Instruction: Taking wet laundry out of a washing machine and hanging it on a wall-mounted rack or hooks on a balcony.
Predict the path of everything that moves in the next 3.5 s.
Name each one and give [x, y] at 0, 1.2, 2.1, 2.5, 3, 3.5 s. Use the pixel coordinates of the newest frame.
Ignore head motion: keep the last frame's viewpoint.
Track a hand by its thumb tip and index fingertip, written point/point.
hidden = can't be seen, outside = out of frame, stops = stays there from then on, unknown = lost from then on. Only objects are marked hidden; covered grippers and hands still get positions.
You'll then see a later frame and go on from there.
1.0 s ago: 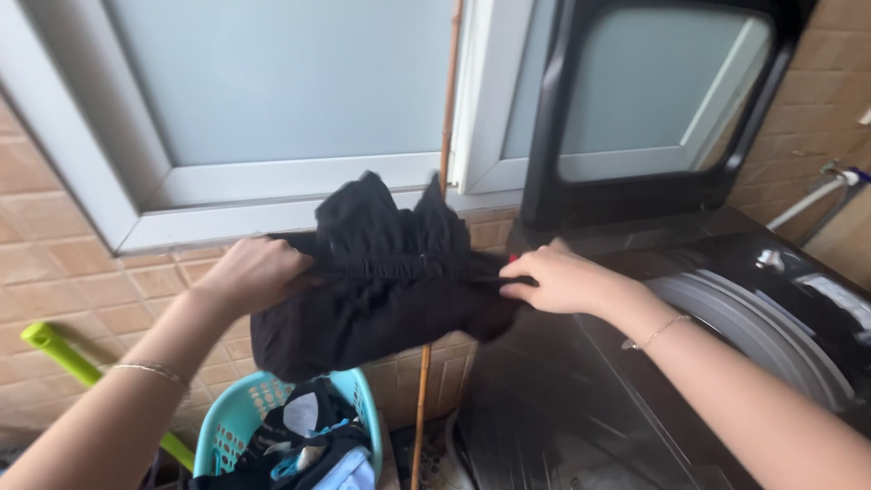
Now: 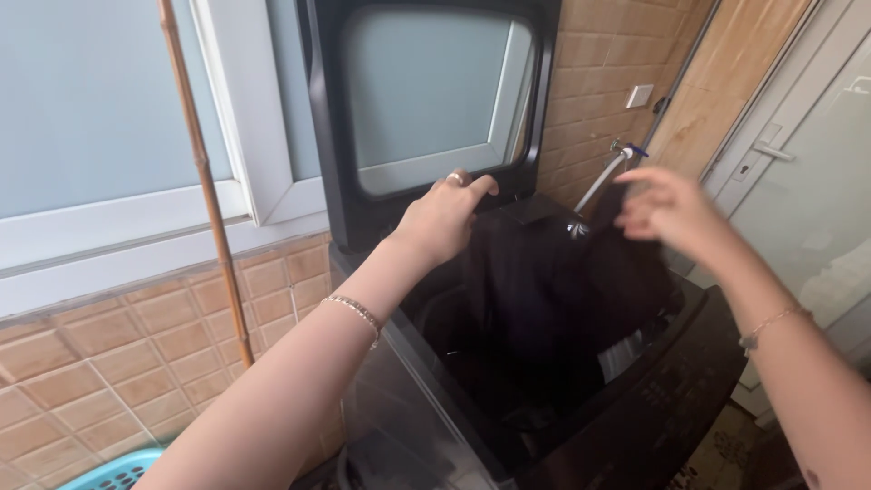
left hand: [461, 217]/[487, 190] [16, 421]/[33, 414] outside outside outside outside
right hand: [655, 217]/[620, 173] [213, 361]/[190, 361] outside outside [44, 472]/[22, 471] outside

